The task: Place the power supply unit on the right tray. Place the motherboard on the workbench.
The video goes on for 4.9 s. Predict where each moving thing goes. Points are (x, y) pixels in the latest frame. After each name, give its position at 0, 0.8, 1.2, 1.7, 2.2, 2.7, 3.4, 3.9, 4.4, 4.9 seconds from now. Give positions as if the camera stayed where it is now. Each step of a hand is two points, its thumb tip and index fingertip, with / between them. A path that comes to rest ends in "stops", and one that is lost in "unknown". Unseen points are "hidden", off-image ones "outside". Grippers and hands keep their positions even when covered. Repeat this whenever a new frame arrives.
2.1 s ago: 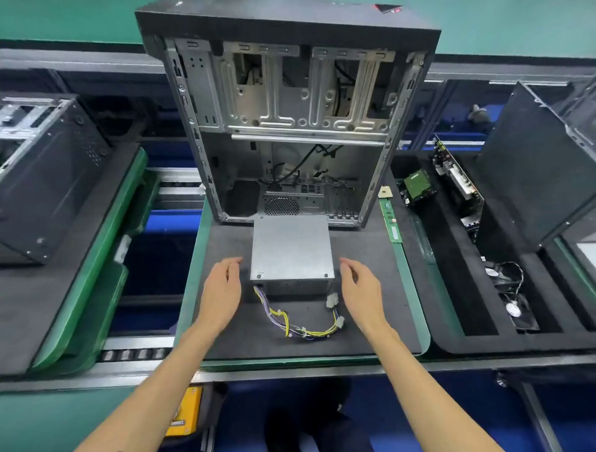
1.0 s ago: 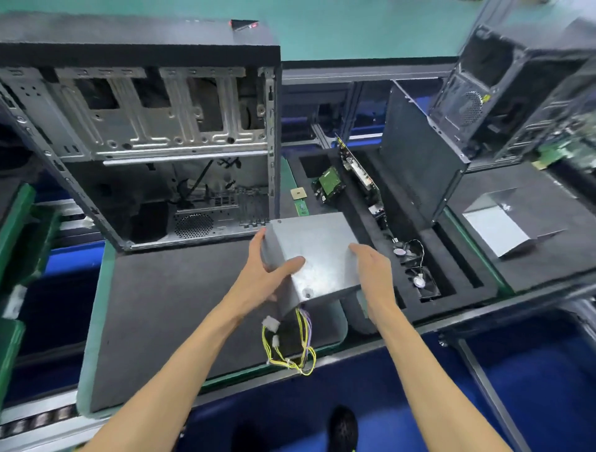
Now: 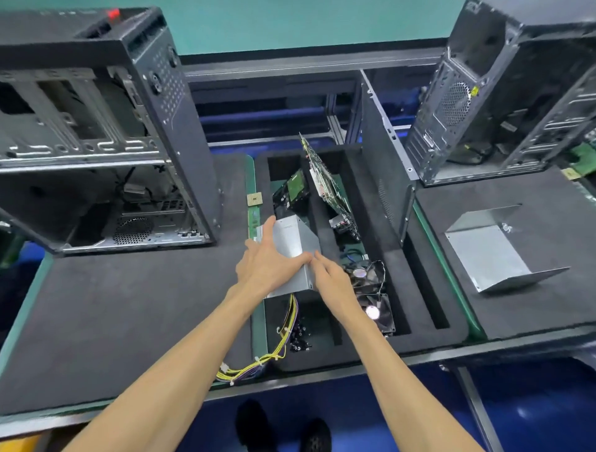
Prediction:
green motherboard: (328, 186) (328, 186) (328, 186) (318, 172) (315, 168) (327, 163) (332, 114) (374, 124) (333, 204) (253, 269)
left hand: (314, 252)/(274, 217) (300, 226)/(275, 209) (312, 186)/(300, 184) (320, 167)/(322, 177) (302, 180)/(307, 181) (298, 182)/(305, 182) (293, 177)/(301, 171) (293, 168)/(303, 187) (246, 193)/(229, 220) (158, 256)/(141, 292)
right hand: (312, 257)/(315, 250) (304, 237)/(305, 242) (342, 219)/(333, 220) (318, 204)/(338, 180) (318, 191)/(325, 167) (331, 184)/(332, 172) (334, 156)/(340, 118) (385, 161)/(408, 132) (372, 230)/(384, 211) (272, 297)/(312, 270)

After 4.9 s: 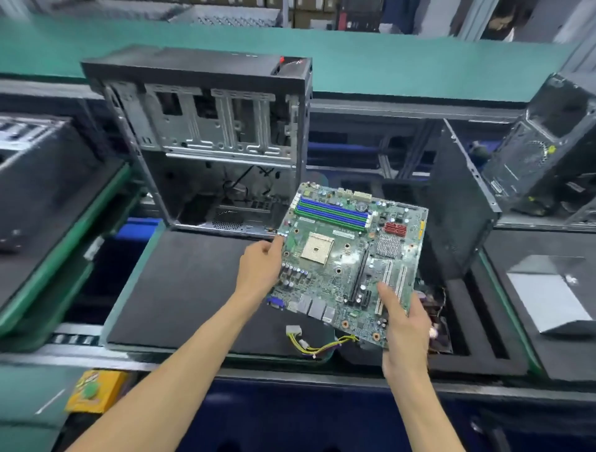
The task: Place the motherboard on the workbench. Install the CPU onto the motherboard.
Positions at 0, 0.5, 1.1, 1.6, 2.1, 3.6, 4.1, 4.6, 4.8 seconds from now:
green motherboard: (346, 262) (273, 279) (219, 276) (221, 282) (221, 288) stops
left hand: (279, 236)/(266, 260) (219, 255)/(207, 278) (176, 271)/(167, 274) (180, 281)/(170, 278) (182, 285)/(169, 283) (200, 275)/(204, 262) (190, 282)/(204, 270) (222, 250)/(234, 249) (271, 239)/(282, 242)
right hand: (382, 278)/(401, 270) (300, 302)/(339, 295) (249, 287)/(279, 276) (250, 293)/(278, 282) (251, 298)/(279, 284) (205, 292)/(220, 271) (210, 264)/(216, 272) (241, 240)/(242, 252) (289, 227)/(286, 235)

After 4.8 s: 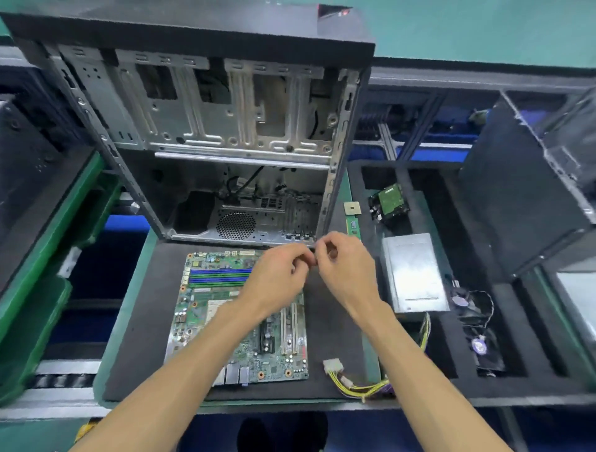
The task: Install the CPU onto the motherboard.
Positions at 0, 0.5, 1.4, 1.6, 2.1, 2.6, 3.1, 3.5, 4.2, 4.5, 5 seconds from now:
square CPU chip: (352, 208) (352, 208) (352, 204) (361, 196) (375, 233) (284, 294) (214, 302) (219, 293) (193, 293) (207, 311) (215, 317)
left hand: (300, 261)/(314, 264) (367, 234)/(349, 203) (358, 227)/(340, 202) (361, 227)/(347, 205) (345, 243)/(359, 245) (274, 283)/(282, 289) (215, 284)/(223, 286) (220, 286)/(218, 273) (202, 304)/(198, 284) (209, 322)/(213, 297) (217, 325)/(221, 299)
right hand: (321, 242)/(317, 252) (372, 214)/(369, 208) (354, 205)/(357, 202) (362, 199)/(364, 193) (372, 245)/(377, 239) (286, 306)/(288, 298) (238, 286)/(219, 306) (229, 296)/(222, 292) (228, 317)/(227, 300) (226, 298)/(228, 292) (225, 295)/(227, 290)

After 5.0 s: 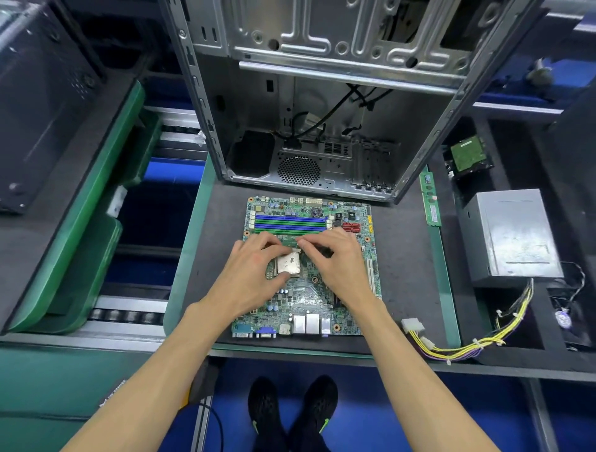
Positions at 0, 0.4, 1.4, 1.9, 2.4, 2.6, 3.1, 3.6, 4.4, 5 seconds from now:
left hand: (288, 272)/(291, 246) (287, 271)/(292, 244) (292, 268)/(290, 246) (286, 259)/(286, 254) (289, 272)/(294, 269) (290, 271)/(295, 267) (290, 272)/(295, 268) (288, 272)/(293, 266) (289, 273)/(292, 267) (279, 262)/(275, 246)
right hand: (299, 242)/(298, 237) (299, 241)/(297, 236) (299, 241)/(298, 236) (299, 241)/(297, 236) (299, 241)/(297, 237) (295, 249)/(297, 251) (296, 263)/(307, 269) (298, 275)/(305, 277) (298, 284)/(298, 280) (291, 265)/(301, 250)

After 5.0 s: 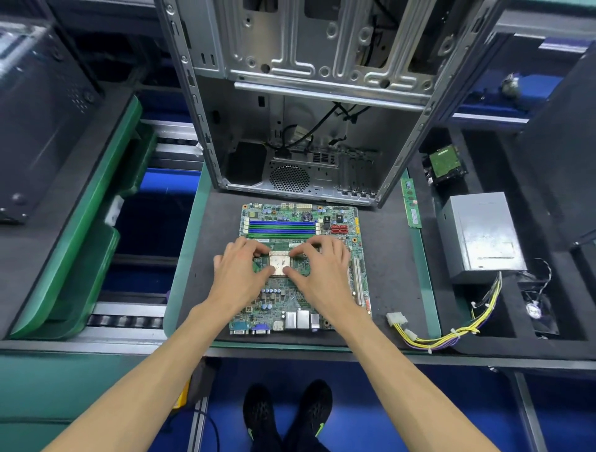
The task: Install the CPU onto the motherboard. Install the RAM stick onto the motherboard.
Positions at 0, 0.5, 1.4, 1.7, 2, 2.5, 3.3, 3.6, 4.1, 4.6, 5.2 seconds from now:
green RAM stick: (411, 202) (411, 202) (411, 202) (409, 194) (408, 194) (388, 202) (342, 222) (300, 219) (302, 212) (296, 218) (269, 203)
left hand: (272, 264)/(268, 249) (284, 274)/(282, 252) (366, 235)/(369, 235) (371, 234)/(375, 238) (375, 236)/(381, 240) (369, 232)/(377, 236) (338, 226)/(344, 205) (281, 212)/(284, 205) (244, 213)/(246, 224) (284, 216)/(293, 207) (253, 205)/(263, 201)
right hand: (284, 266)/(292, 252) (286, 276)/(293, 253) (405, 216)/(427, 205) (406, 216)/(417, 206) (405, 210)/(422, 206) (407, 204)/(412, 202) (348, 232)/(354, 228) (310, 223)/(306, 218) (309, 216)/(306, 211) (298, 218)/(296, 209) (322, 218)/(326, 216)

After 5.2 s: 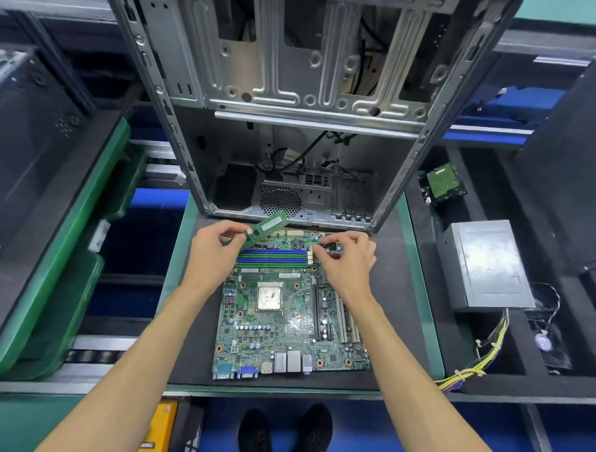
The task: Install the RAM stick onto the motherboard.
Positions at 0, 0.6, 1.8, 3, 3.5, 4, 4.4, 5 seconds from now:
green RAM stick: (258, 231) (262, 238) (262, 242) (263, 244) (262, 243) (262, 243) (262, 244) (282, 242)
left hand: (241, 233)/(251, 229) (220, 237)/(228, 232) (225, 248)/(231, 245) (226, 247)/(232, 244) (225, 248)/(231, 244) (225, 248)/(231, 244) (226, 247)/(232, 243) (272, 241)/(280, 235)
right hand: (314, 245)/(319, 243) (286, 235)/(281, 232) (291, 240)/(286, 236) (290, 241)/(284, 235) (291, 240)/(285, 234) (290, 240)/(284, 233) (290, 241)/(284, 234) (293, 240)/(288, 230)

